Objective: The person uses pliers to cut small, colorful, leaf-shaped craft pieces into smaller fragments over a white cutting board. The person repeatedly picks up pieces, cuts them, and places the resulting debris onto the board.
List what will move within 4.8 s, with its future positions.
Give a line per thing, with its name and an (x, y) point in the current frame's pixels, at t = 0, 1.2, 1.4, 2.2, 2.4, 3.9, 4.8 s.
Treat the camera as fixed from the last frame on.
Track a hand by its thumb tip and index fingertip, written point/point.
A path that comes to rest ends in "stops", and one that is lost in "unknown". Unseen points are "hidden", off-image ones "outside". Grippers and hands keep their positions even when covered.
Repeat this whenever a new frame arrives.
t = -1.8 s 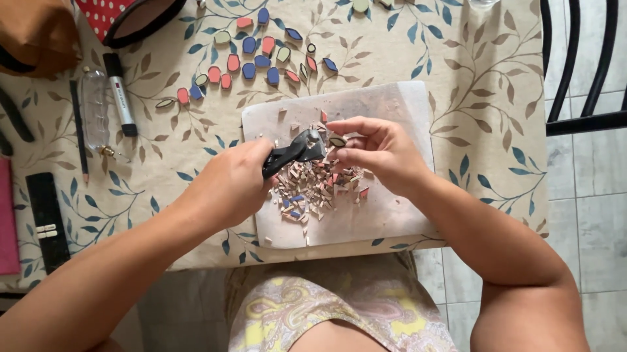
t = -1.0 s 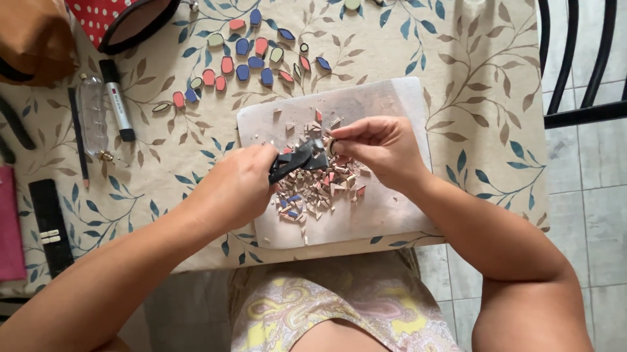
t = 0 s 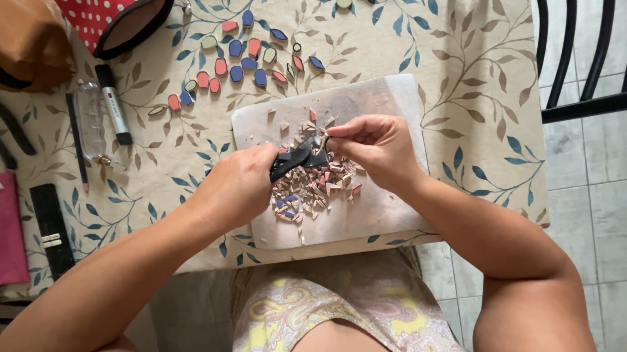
left hand: (268, 178)/(269, 174) (262, 180)/(263, 171) (259, 180)/(260, 173) (261, 182)/(261, 162) (261, 183)/(262, 161) (249, 171)/(255, 167) (257, 188)/(259, 164)
right hand: (325, 147)/(328, 131) (326, 152)/(327, 140) (326, 155)/(326, 143) (327, 151)/(324, 142) (326, 152)/(323, 142) (324, 151)/(326, 135) (325, 148)/(323, 136)

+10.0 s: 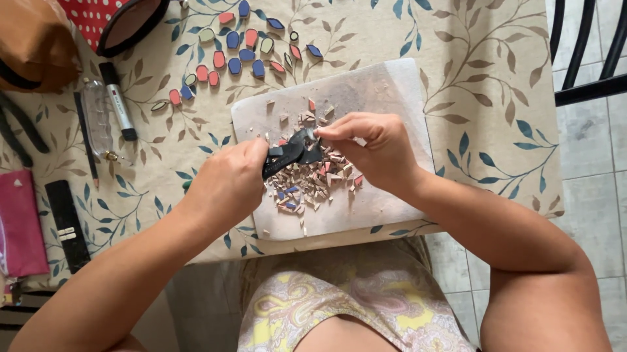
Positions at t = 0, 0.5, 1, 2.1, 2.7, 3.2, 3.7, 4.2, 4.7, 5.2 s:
black tile nippers with green handles: (284, 155) (286, 153) (282, 151) (63, 253) (61, 230) (91, 230) (229, 180) (267, 166) (270, 172) (272, 173)
green leaf-shaped tile piece: (317, 137) (319, 135) (319, 133) (344, 57) (331, 51) stops
blue tile piece with black outline: hidden hidden hidden (212, 177) (207, 171) (231, 160) (277, 159) (289, 154) (287, 160) (287, 160)
left hand: (249, 177)/(257, 161) (251, 175)/(261, 151) (250, 165)/(256, 160) (118, 242)/(100, 239) (133, 229)/(78, 221) (133, 229)/(115, 231) (231, 204)/(226, 178) (261, 194)/(254, 164) (264, 195)/(259, 172) (262, 192)/(260, 176)
right hand: (326, 139)/(318, 136) (327, 139)/(319, 135) (327, 139)/(320, 131) (344, 51)/(341, 47) (231, 161)/(213, 163) (257, 160)/(239, 144) (286, 169)/(283, 141) (294, 163)/(298, 143) (296, 170)/(297, 152) (297, 166)/(300, 153)

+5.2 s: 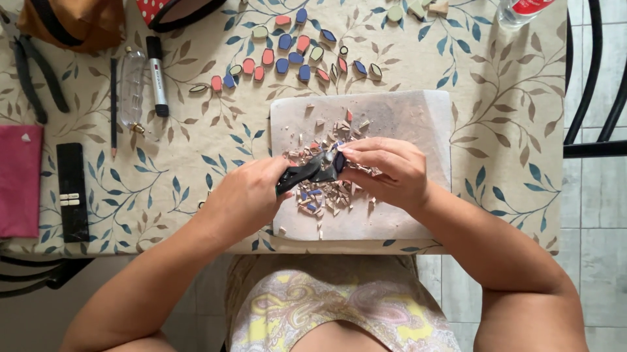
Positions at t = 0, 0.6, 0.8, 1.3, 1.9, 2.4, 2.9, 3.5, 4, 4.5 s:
black tile nippers with green handles: (301, 173) (304, 162) (305, 157) stops
blue tile piece with black outline: (339, 161) (346, 147) (349, 142) (345, 148) (345, 150) (348, 146) (345, 148) stops
left hand: (288, 190)/(289, 174) (286, 179)/(284, 171) (286, 178)/(284, 166) (286, 176)/(289, 152) (279, 168)/(281, 166) (279, 167)/(278, 159) (279, 164)/(285, 153) (270, 159)/(282, 159) (263, 160)/(278, 158) (263, 158)/(279, 158)
right hand: (338, 170)/(345, 157) (346, 153)/(349, 136) (351, 146)/(354, 131) (346, 154)/(349, 138) (345, 156)/(346, 142) (350, 151)/(349, 138) (348, 153)/(346, 141) (348, 154)/(346, 143) (349, 153)/(347, 140) (347, 155)/(344, 145)

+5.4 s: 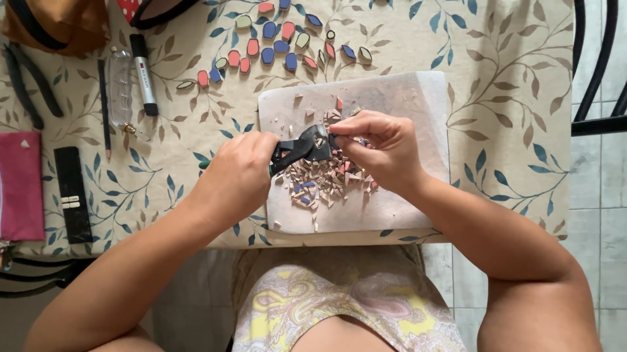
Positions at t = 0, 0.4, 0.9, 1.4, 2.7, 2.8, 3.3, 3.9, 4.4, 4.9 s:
left hand: (258, 156)/(274, 151) (257, 155)/(272, 154) (257, 157)/(271, 156) (257, 157)/(267, 161) (271, 179)/(272, 162) (272, 177)/(273, 160) (275, 174)/(278, 156) (266, 173)/(273, 161) (266, 168)/(273, 163) (263, 162)/(276, 155)

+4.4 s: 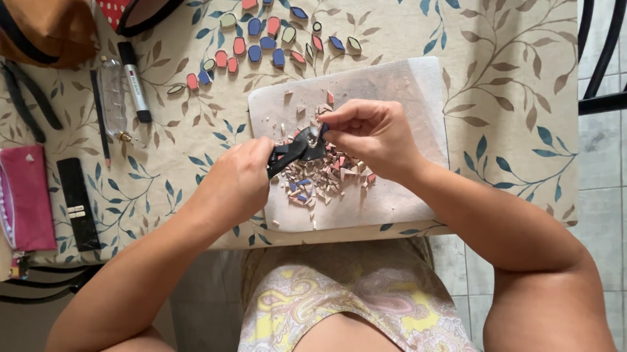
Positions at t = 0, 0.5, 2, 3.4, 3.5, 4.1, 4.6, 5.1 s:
blue tile piece with black outline: (323, 130) (324, 131) (318, 138) stops
left hand: (261, 169)/(267, 163) (257, 164)/(270, 156) (250, 165)/(266, 153) (242, 162)/(257, 159) (242, 161)/(257, 161) (244, 164)/(260, 154) (246, 164)/(262, 148) (248, 165)/(261, 148)
right hand: (325, 140)/(323, 119) (326, 137)/(322, 118) (324, 143)/(322, 133) (324, 143)/(321, 142) stops

